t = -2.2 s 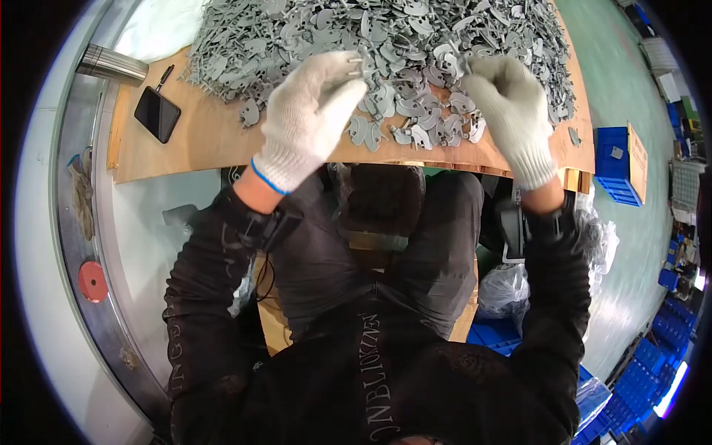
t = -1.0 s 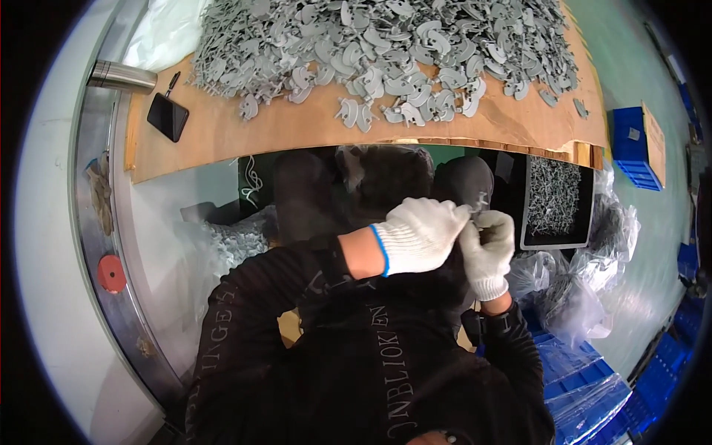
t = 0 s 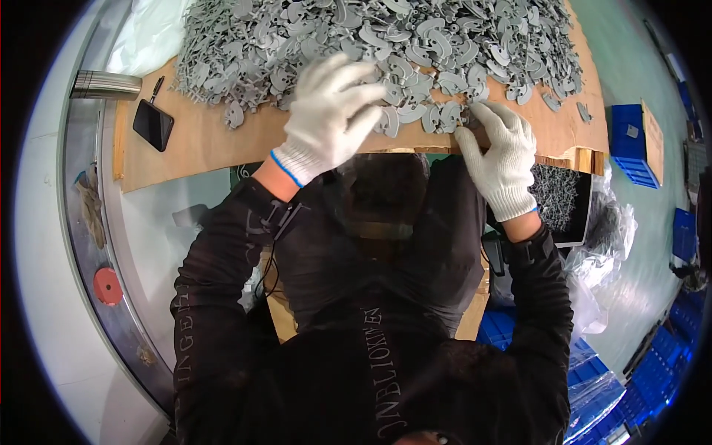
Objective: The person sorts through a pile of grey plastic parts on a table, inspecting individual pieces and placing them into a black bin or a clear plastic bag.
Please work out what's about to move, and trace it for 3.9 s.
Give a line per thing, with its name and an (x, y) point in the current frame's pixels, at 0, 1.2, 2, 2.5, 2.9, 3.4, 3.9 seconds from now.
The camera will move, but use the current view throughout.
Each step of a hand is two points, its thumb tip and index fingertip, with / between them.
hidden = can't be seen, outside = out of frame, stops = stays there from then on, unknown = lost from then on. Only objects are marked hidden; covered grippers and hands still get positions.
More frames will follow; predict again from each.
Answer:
cluster of flat grey plastic parts: (421, 111) (403, 116) (388, 132) (401, 110) (397, 111) (404, 118) (398, 142)
left hand: (378, 109)/(384, 87) (341, 112)/(342, 85) (357, 141)/(364, 104) (356, 111)/(365, 74) (354, 115)/(366, 84) (352, 107)/(375, 82) (377, 166)/(396, 149)
right hand: (471, 129)/(477, 104) (464, 124)/(462, 98) (424, 184)/(410, 168) (466, 109)/(447, 80) (458, 137)/(436, 118) (458, 122)/(441, 80) (440, 185)/(414, 161)

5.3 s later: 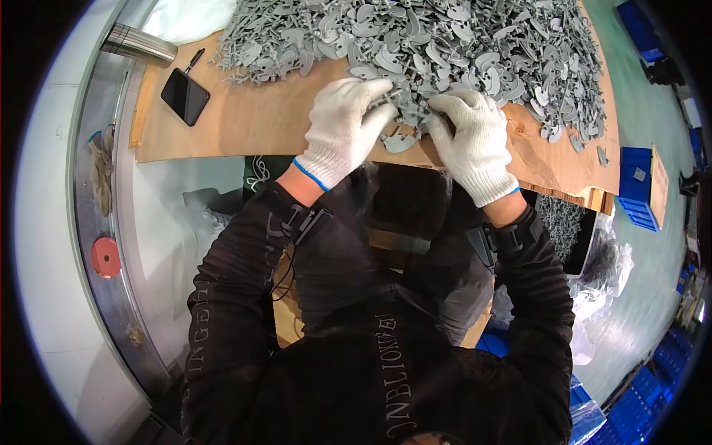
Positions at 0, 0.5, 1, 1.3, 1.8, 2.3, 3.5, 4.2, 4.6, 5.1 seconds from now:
small bunch of grey plastic sprues: hidden hidden (462, 70) (471, 110) (447, 118) (434, 131) hidden hidden hidden hidden
left hand: (388, 108)/(387, 87) (388, 101)/(387, 82) (403, 107)/(400, 83) (388, 88)/(387, 74) (355, 52)/(356, 36) (422, 115)/(433, 83) (424, 107)/(417, 61) (402, 77)/(407, 54) (405, 86)/(411, 68) (406, 85)/(409, 62)
right hand: (437, 120)/(435, 100) (421, 78)/(425, 63) (468, 71)/(467, 61) (478, 118)/(476, 102) (460, 128)/(451, 106) (454, 129)/(439, 105) (573, 262)/(581, 259) (590, 265)/(598, 261) (590, 264)/(596, 256) (604, 257)/(614, 249)

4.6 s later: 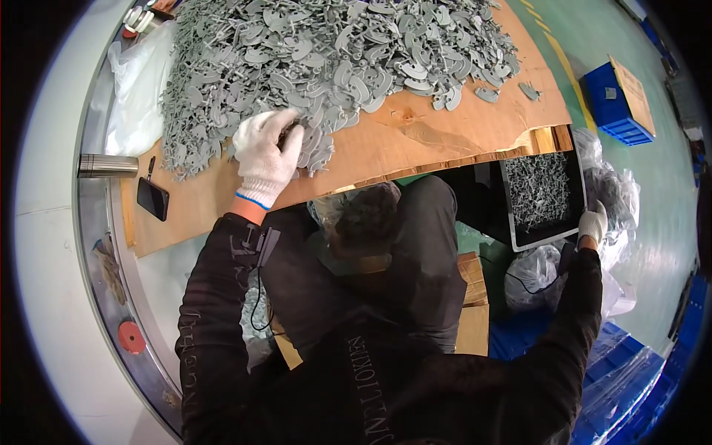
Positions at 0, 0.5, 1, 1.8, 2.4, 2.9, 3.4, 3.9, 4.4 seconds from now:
cluster of flat grey plastic parts: hidden (315, 153) (315, 153) (276, 176) (277, 178) (282, 172) (277, 171) (289, 166) (286, 168)
left hand: (298, 130)/(293, 113) (296, 129)/(287, 110) (295, 126)/(287, 105) (295, 172)/(299, 157) (313, 176)/(301, 150) (277, 163)/(288, 145) (268, 159)/(270, 137) (273, 146)/(281, 123) (278, 141)/(285, 121)
right hand: (591, 209)/(595, 198) (602, 196)/(610, 182) (475, 153)/(470, 130) (357, 171)/(344, 154) (349, 174)/(337, 159) (369, 141)/(351, 120) (375, 141)/(354, 130) (385, 130)/(364, 110) (379, 139)/(359, 127)

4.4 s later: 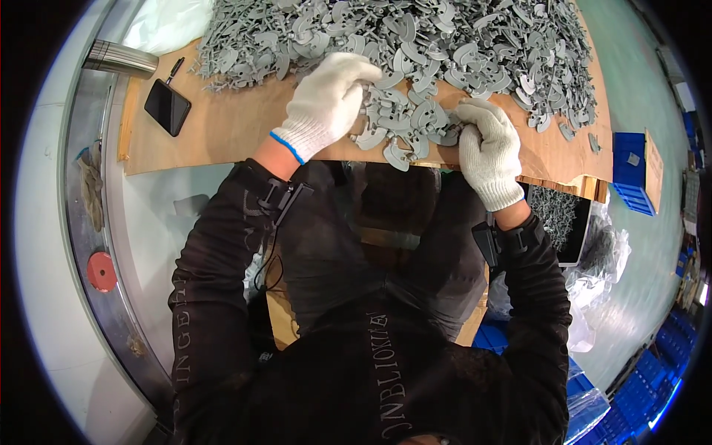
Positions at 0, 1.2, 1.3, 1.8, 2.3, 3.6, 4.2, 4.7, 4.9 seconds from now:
bunch of grey plastic sprues: hidden hidden hidden hidden hidden hidden (512, 72) (537, 75) (541, 72)
left hand: (360, 85)/(377, 67) (404, 100)/(411, 70) (417, 75)/(415, 35) (392, 85)/(404, 63) (408, 105)/(417, 87) (433, 59)/(448, 46) (366, 4)/(388, 0) (373, 9)/outside (376, 11)/outside
right hand: (470, 128)/(457, 108) (491, 127)/(495, 106) (485, 95)/(499, 73) (472, 123)/(468, 99) (466, 133)/(461, 117) (477, 81)/(480, 66) (508, 75)/(510, 65) (523, 66)/(527, 53) (527, 63)/(530, 51)

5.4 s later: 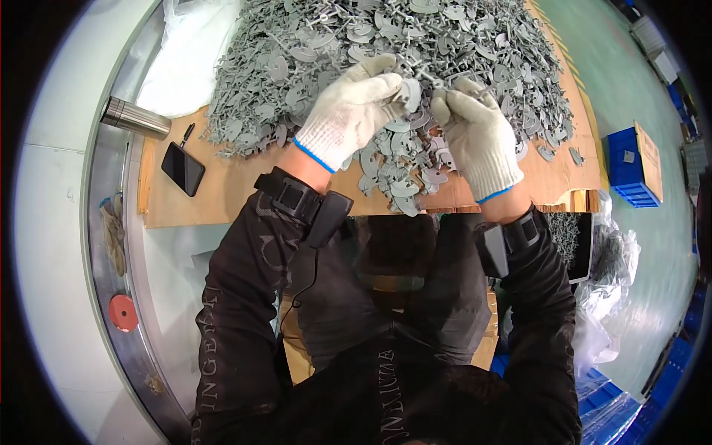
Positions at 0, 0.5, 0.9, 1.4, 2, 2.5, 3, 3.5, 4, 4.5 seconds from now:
handful of mixed grey plastic parts: (405, 87) (372, 84) (367, 95) (360, 70) (340, 90) (329, 99) (195, 166) (483, 290) hidden hidden
bunch of grey plastic sprues: (447, 89) (470, 109) (457, 100) (465, 93) (399, 107) (446, 102) (464, 158) (552, 250) hidden hidden
left hand: (390, 77)/(392, 62) (359, 62)/(365, 56) (352, 65)/(368, 59) (346, 65)/(355, 46) (304, 65)/(337, 67) (282, 66)/(323, 69) (181, 154)/(193, 136) (492, 275)/(499, 267) (553, 246)/(557, 232) (349, 110)/(354, 86)
right hand: (455, 90)/(459, 81) (453, 102)/(450, 93) (448, 101)/(444, 83) (464, 104)/(446, 92) (401, 115)/(411, 106) (438, 83)/(431, 92) (465, 127)/(452, 134) (562, 240)/(557, 230) (599, 259)/(598, 248) (545, 222)/(543, 210)

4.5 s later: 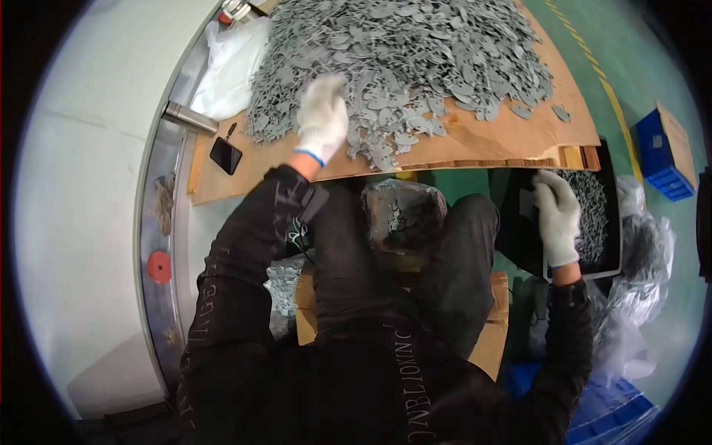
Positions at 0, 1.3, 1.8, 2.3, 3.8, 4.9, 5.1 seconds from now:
handful of mixed grey plastic parts: hidden hidden hidden (312, 52) (366, 79) (334, 100) (333, 101)
tangled handful of grey plastic sprues: hidden hidden hidden (379, 25) (432, 56) (627, 222) (631, 231)
left hand: (342, 97)/(344, 80) (289, 37)/(296, 30) (336, 29)/(342, 17) (298, 39)/(304, 32) (358, 63)/(366, 60) (330, 75)/(345, 78) (329, 77)/(343, 79)
right hand: (541, 187)/(539, 176) (411, 33)/(415, 4) (385, 47)/(378, 9) (383, 31)/(382, 15) (442, 33)/(424, 29) (663, 220)/(638, 206) (662, 228)/(645, 216)

